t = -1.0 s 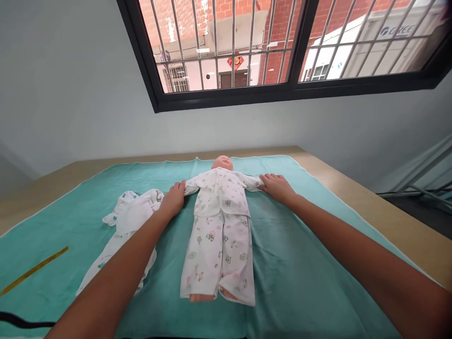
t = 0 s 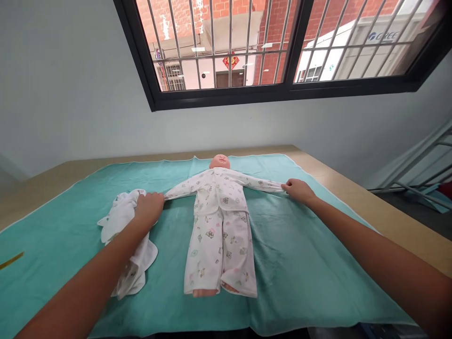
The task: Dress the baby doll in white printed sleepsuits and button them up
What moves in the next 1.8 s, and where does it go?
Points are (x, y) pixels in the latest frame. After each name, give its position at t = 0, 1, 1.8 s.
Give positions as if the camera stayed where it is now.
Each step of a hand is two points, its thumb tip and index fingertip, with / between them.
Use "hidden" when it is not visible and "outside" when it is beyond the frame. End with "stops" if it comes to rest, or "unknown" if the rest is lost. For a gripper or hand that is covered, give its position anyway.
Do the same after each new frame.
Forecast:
left hand: (158, 201)/(160, 203) (192, 230)/(194, 224) (202, 299)/(204, 301)
right hand: (282, 186)/(285, 191) (244, 223)/(245, 222) (242, 302)/(248, 309)

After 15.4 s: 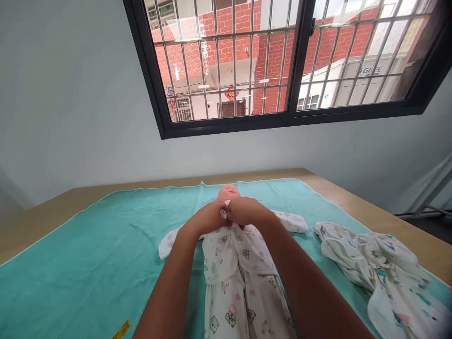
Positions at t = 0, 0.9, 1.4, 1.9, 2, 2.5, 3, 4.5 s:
left hand: (232, 222)/(233, 222) (228, 216)/(222, 222) (232, 218)/(225, 222) (222, 214)/(226, 216) (222, 216)/(226, 216) (223, 218)/(224, 217) (226, 214)/(226, 221) (228, 214)/(225, 220)

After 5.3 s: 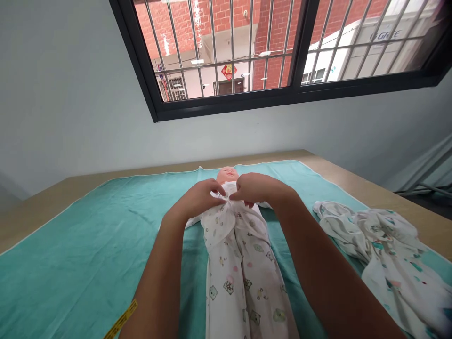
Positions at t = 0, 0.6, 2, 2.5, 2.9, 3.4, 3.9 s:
white bear-print baby top: (234, 218) (233, 214) (235, 209) (267, 205) (196, 225) (195, 231) (197, 230)
left hand: (224, 202)/(225, 198) (232, 201)/(220, 206) (212, 192)/(210, 193) (195, 194)/(195, 199) (195, 202)/(192, 203) (190, 202)/(190, 207) (187, 205)/(185, 210)
right hand: (233, 204)/(244, 201) (238, 200)/(243, 198) (236, 192)/(241, 189) unknown

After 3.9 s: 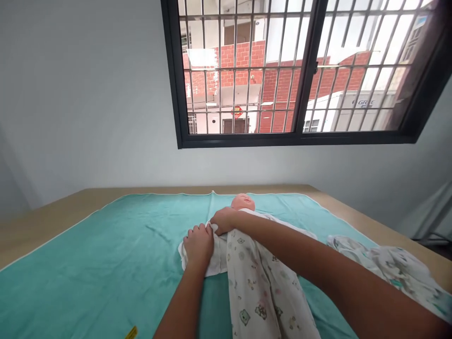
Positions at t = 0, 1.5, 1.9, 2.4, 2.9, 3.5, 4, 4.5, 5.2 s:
white bear-print baby top: (215, 254) (210, 255) (220, 257) (295, 246) (296, 245) (293, 249) (311, 256) stops
white bear-print baby pants: (265, 292) (265, 292) (265, 292) (265, 292) (265, 292) (265, 292) (265, 292) outside outside
left hand: (209, 227)/(204, 232) (183, 231)/(185, 220) (207, 220)/(209, 216) (277, 233)/(275, 230) (261, 224)/(263, 220) (265, 220)/(267, 219) (247, 224)/(242, 223) (249, 255)/(241, 258) outside/(251, 308)
right hand: (217, 234)/(218, 230) (203, 243)/(207, 232) (281, 211)/(279, 214) (305, 230)/(306, 237) (319, 223)/(315, 228) (307, 226)/(305, 231) (289, 223)/(283, 214) (262, 249)/(273, 258) outside/(288, 310)

